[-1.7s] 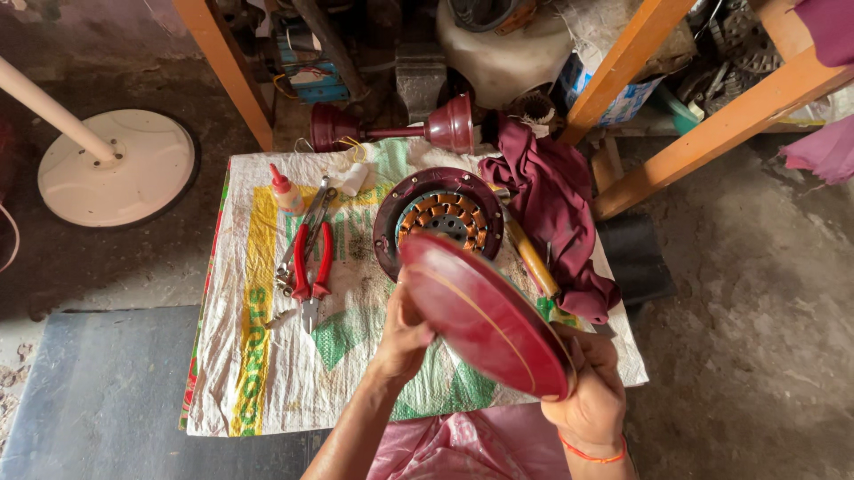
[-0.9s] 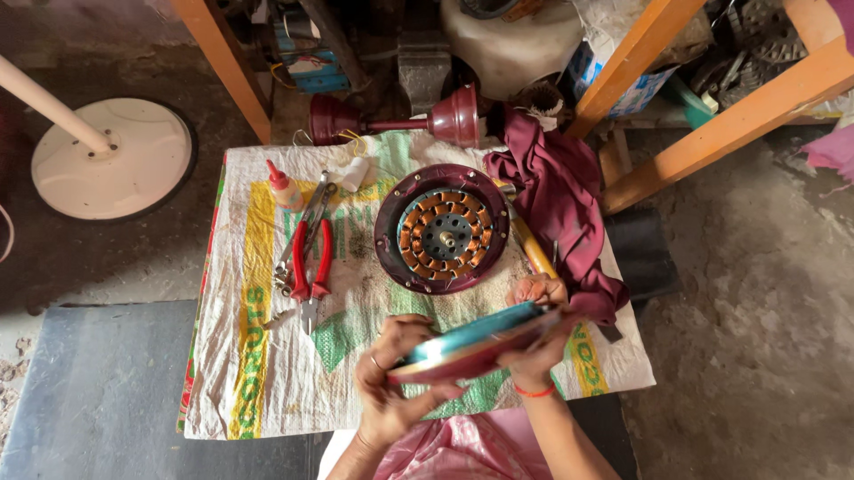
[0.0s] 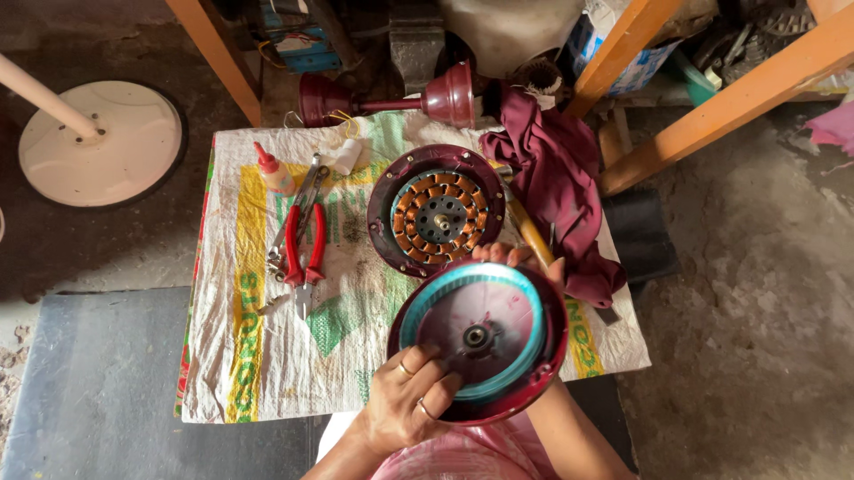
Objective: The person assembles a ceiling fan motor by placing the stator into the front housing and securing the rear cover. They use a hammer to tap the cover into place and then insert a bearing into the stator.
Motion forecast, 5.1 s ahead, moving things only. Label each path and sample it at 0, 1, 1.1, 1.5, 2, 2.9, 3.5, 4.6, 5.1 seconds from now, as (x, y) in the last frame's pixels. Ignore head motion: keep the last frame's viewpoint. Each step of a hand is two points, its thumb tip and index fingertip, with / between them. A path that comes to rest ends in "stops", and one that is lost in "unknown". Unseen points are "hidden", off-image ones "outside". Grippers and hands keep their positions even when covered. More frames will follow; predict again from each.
maroon fan cover with blue inner ring: (478, 340) (388, 339) (387, 338) (391, 338) (544, 180) (536, 173) stops
maroon fan housing with copper-wound stator: (436, 212) (436, 212) (436, 212) (436, 212) (436, 212) (424, 214) (408, 216) (383, 207) (412, 208)
left hand: (460, 412)/(459, 371) (393, 385)/(377, 339) (375, 360)/(356, 322) (339, 324)/(312, 297) (381, 225)/(367, 211) (371, 216)/(399, 215) (340, 221)/(366, 206) (316, 217)/(353, 194) (347, 215)/(371, 212)
right hand: (528, 289)/(493, 279) (437, 318)/(427, 285) (435, 313)/(435, 278) (436, 315)/(430, 284) (587, 205)/(586, 202) (544, 217)/(571, 215) (465, 258)/(491, 214) (426, 181)/(425, 175) (483, 238)/(493, 225)

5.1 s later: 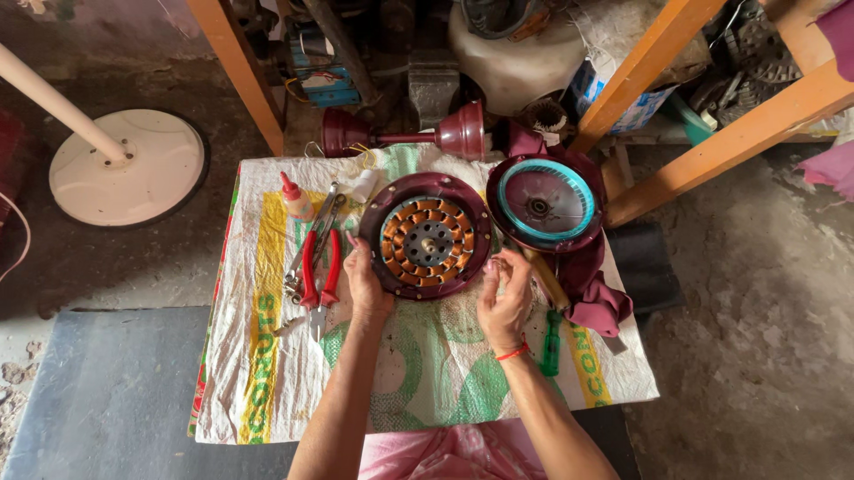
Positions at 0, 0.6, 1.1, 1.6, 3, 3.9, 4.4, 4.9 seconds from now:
small metal bearing: (494, 264) (447, 254) (442, 250) stops
left hand: (357, 239)/(381, 237) (368, 240)/(388, 246) (366, 234)/(384, 248) (368, 235)/(386, 249) (366, 233)/(389, 238) (369, 237)/(390, 236) (367, 237)/(388, 233) (363, 248)/(361, 236)
right hand: (494, 265)/(504, 253) (439, 254)/(448, 241) (433, 252)/(442, 242) (428, 249)/(441, 239) (427, 250)/(447, 243) (430, 250)/(447, 240) (469, 248)/(479, 236) (528, 236)/(548, 228)

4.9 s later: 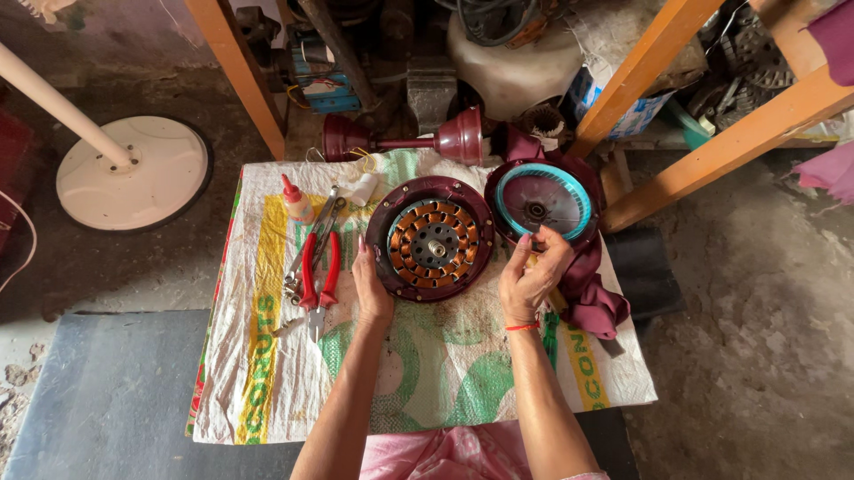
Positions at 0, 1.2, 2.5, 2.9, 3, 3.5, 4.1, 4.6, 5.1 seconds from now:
maroon fan cover with blue inner ring: (543, 204) (543, 204) (543, 204) (541, 202) (543, 202) (549, 209) (507, 231) (459, 248) (510, 262)
left hand: (363, 250)/(360, 239) (363, 271)/(367, 253) (378, 275)/(364, 245) (386, 280)/(367, 247) (385, 283)/(367, 247) (385, 280)/(365, 247) (383, 279)/(364, 248) (378, 285)/(366, 250) (509, 321)/(473, 280)
right hand: (523, 237)/(542, 229) (516, 247)/(528, 230) (514, 247)/(529, 230) (514, 247)/(528, 230) (517, 247)/(528, 230) (542, 248)/(552, 224) (593, 233)/(568, 210) (541, 220)/(513, 214) (533, 246)/(512, 230)

